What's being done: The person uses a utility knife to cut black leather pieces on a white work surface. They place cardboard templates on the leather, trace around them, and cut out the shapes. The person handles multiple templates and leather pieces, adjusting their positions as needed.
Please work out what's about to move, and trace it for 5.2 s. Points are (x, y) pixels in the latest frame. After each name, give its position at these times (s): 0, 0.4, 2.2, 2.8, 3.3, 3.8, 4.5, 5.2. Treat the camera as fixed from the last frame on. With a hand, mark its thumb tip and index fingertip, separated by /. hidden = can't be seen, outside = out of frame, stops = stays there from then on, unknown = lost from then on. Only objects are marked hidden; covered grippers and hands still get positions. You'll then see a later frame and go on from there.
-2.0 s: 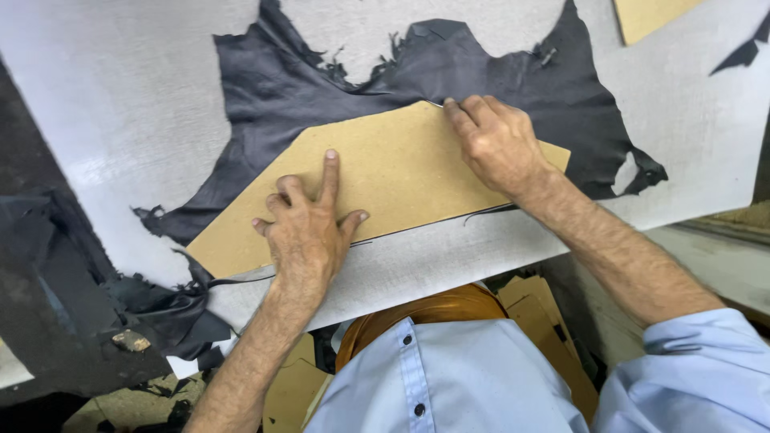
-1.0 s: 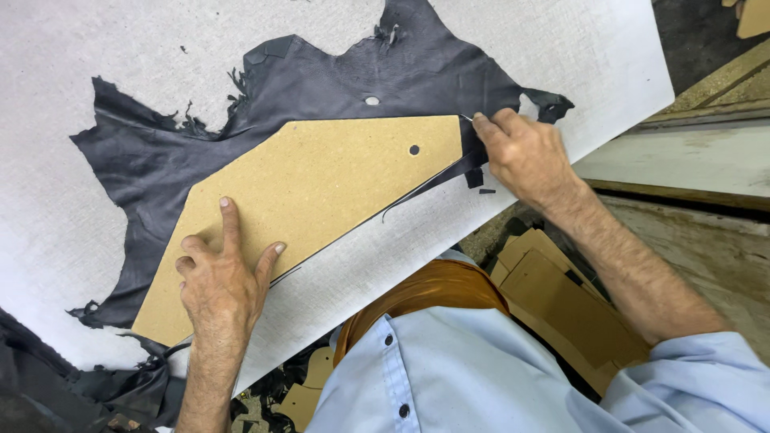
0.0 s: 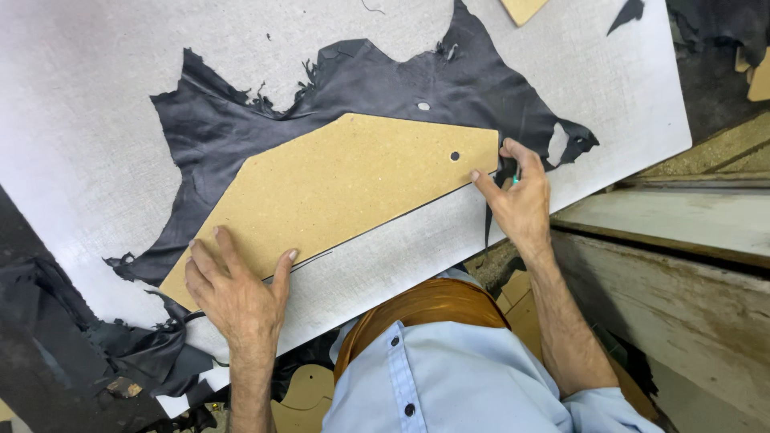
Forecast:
teal utility knife: (515, 179) (536, 203) hidden hidden (519, 142) (520, 136) (388, 202) (387, 180)
large angular cardboard template: (337, 192) (347, 193) (508, 303) stops
large cut black leather panel: hidden hidden (343, 163) (343, 163) (354, 174) (354, 170) (282, 205) (273, 226)
left hand: (296, 255)/(221, 229) (313, 268)/(249, 232) (294, 246)/(243, 197) (316, 324)/(299, 283) (257, 285)/(206, 263) (246, 267)/(186, 251) (253, 272)/(192, 254) (247, 278)/(202, 258)
right hand: (479, 173)/(510, 141) (504, 169)/(504, 167) (476, 350)/(483, 344) (475, 187)/(499, 171) (471, 153)/(514, 139) (486, 152)/(515, 139) (355, 207)/(366, 206) (354, 187)/(373, 182)

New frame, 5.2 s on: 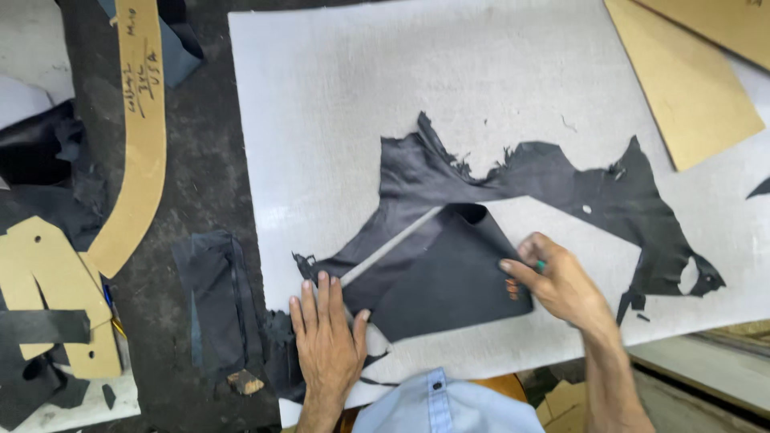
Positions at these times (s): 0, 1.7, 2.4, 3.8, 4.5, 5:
teal utility knife: (540, 265) hidden (542, 378) (635, 272) (611, 285) (629, 356)
ragged black leather hide: (529, 174) (529, 174) (511, 167) (441, 179) (428, 211) (433, 214)
large cut black leather panel: (439, 277) outside hidden hidden hidden hidden
left hand: (365, 314)/(333, 282) (372, 306)/(339, 287) (362, 297)/(330, 272) (314, 190)/(302, 190) (489, 276)/(467, 223) (556, 303)/(565, 233)
right hand: (505, 262)/(521, 261) (398, 31)/outside (518, 360)/(511, 349) (625, 258)/(637, 242) (593, 268)/(603, 263) (613, 332)/(616, 321)

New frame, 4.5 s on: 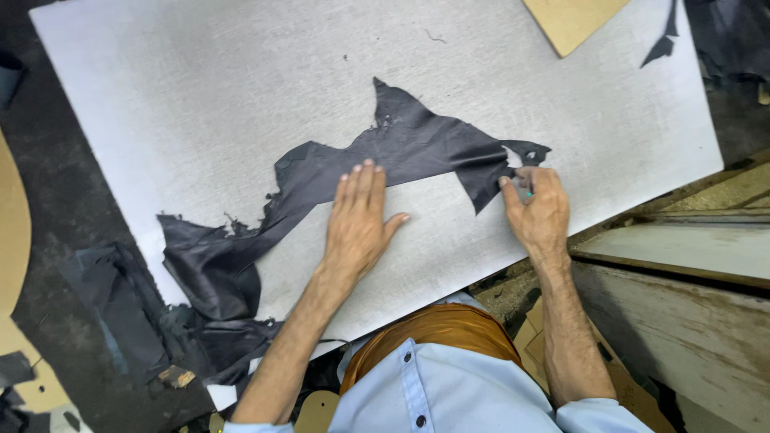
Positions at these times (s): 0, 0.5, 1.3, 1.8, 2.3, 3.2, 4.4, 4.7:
teal utility knife: (527, 194) (557, 258) outside outside (686, 114) (751, 16) (505, 161) (507, 200)
ragged black leather hide: (349, 168) (355, 168) (377, 152) (364, 153) (357, 155) (351, 164) (335, 175) (335, 177)
bunch of labelled cardboard templates: hidden outside outside outside (693, 36) (653, 57) stops
small rectangular cardboard template: hidden hidden hidden outside outside hidden (439, 141) (461, 135)
dark wedge-shaped leather scrap: hidden (741, 30) (741, 30) (730, 20) (557, 87) stops
left hand: (404, 216)/(369, 169) (473, 225)/(467, 153) (449, 189)/(422, 138) (432, 191)/(403, 138) (436, 190)/(405, 136) (499, 223)/(465, 176) (449, 170)/(424, 142) (456, 176)/(420, 145)
right hand: (506, 182)/(517, 174) (537, 239)/(541, 227) (753, 100)/outside outside (664, 97)/(652, 102) (720, 13)/(734, 5) (485, 160)/(494, 157) (495, 201)/(510, 193)

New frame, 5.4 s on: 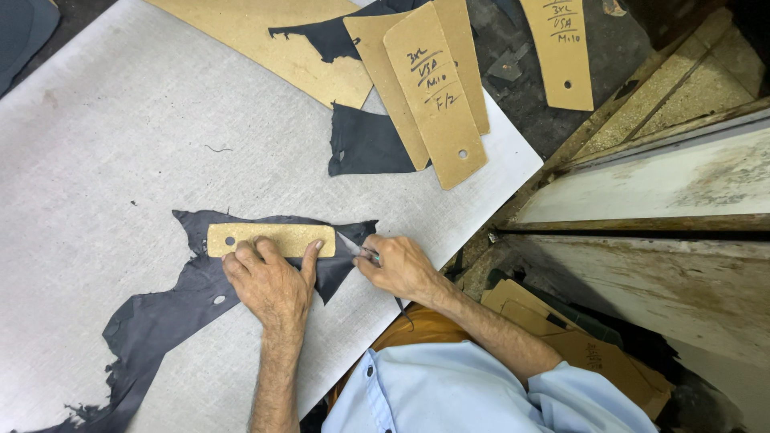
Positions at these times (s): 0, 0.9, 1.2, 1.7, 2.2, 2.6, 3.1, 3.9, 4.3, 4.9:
teal utility knife: (367, 253) (403, 221) (375, 269) (389, 267) (390, 233) (262, 211) (266, 216) (389, 219) (369, 208) (346, 260)
small rectangular cardboard template: (272, 241) (271, 238) (272, 239) (272, 241) (274, 239) (269, 240) (257, 235) (281, 236) (279, 238) (307, 241)
left hand: (321, 248)/(262, 243) (314, 249)/(268, 234) (312, 252)/(271, 234) (315, 257)/(273, 235) (315, 256)/(276, 235) (317, 254)/(277, 231) (318, 256)/(279, 232) (340, 245)/(286, 225) (341, 249)/(286, 230) (299, 228)/(276, 211)
right hand: (362, 261)/(370, 256) (381, 222)/(383, 212) (362, 272)/(352, 236) (374, 274)/(370, 246) (385, 239)/(379, 221) (268, 216)/(258, 203) (288, 221)/(270, 207) (376, 246)/(359, 246) (368, 245)/(350, 249) (340, 265)/(332, 251)

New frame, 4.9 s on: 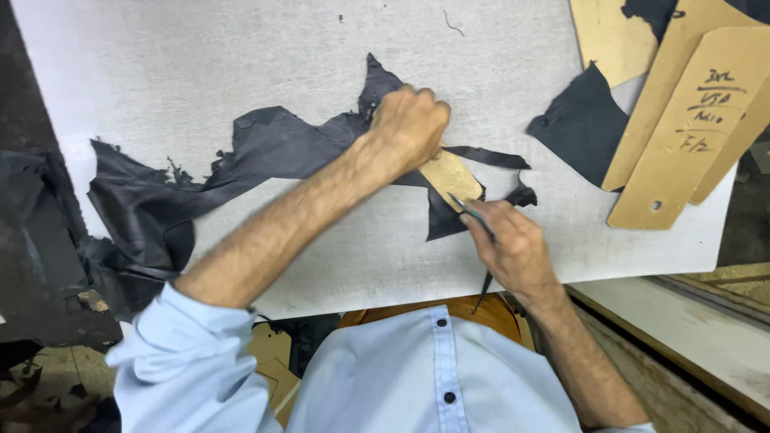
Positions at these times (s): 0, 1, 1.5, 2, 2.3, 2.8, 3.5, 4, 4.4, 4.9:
teal utility knife: (475, 218) (529, 258) (460, 78) (472, 42) (502, 141) (542, 167) (643, 128) (469, 230) (417, 231) (444, 189)
ragged black leather hide: (295, 144) (295, 144) (295, 144) (295, 144) (295, 144) (296, 129) (291, 135) (298, 121) (298, 121) (310, 126)
small rectangular cardboard template: (440, 171) (447, 165) (444, 158) (439, 162) (447, 157) (514, 138) (592, 109) stops
small rectangular black leather strip: hidden hidden hidden hidden hidden (442, 152) (582, 106) (398, 270) (77, 168) hidden
left hand: (437, 152)/(430, 122) (436, 142)/(444, 127) (444, 184)/(439, 147) (439, 191)/(435, 152) (439, 175)/(435, 143) (391, 172)/(359, 126) (403, 172)/(355, 117) (419, 265)/(417, 237) (119, 224)/(98, 206) (221, 218)/(215, 194)
right hand: (465, 217)/(469, 200) (513, 247)/(514, 233) (415, 114)/(404, 104) (433, 84)/(414, 82) (459, 131)/(465, 103) (506, 160)/(517, 153) (606, 110)/(612, 116) (434, 239)/(431, 215) (389, 230)/(397, 204) (415, 182)/(434, 167)

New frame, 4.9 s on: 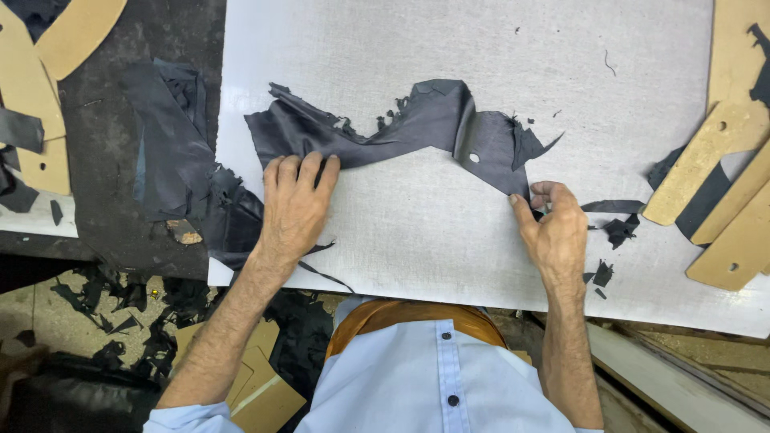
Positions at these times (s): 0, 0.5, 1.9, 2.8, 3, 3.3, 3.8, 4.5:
teal utility knife: (544, 209) hidden (712, 255) (480, 285) (544, 267) (558, 236) (419, 150) (532, 171)
ragged black leather hide: (436, 120) (415, 164) (415, 165) (411, 146) stops
small rectangular cardboard template: (695, 162) (695, 162) (683, 145) (450, 177) (449, 174) (448, 174) (432, 170) (449, 175)
left hand: (326, 184)/(332, 159) (410, 240)/(395, 183) (402, 225)/(386, 193) (451, 252)/(442, 195) (451, 257)/(440, 191) (450, 257)/(439, 191) (462, 271)/(452, 198) (464, 275)/(454, 195)
right hand: (518, 197)/(537, 188) (506, 218)/(517, 198) (683, 214)/(695, 210) (475, 290)/(463, 287) (543, 265)/(534, 249) (556, 241)/(559, 229) (440, 160)/(434, 142) (555, 176)/(539, 167)

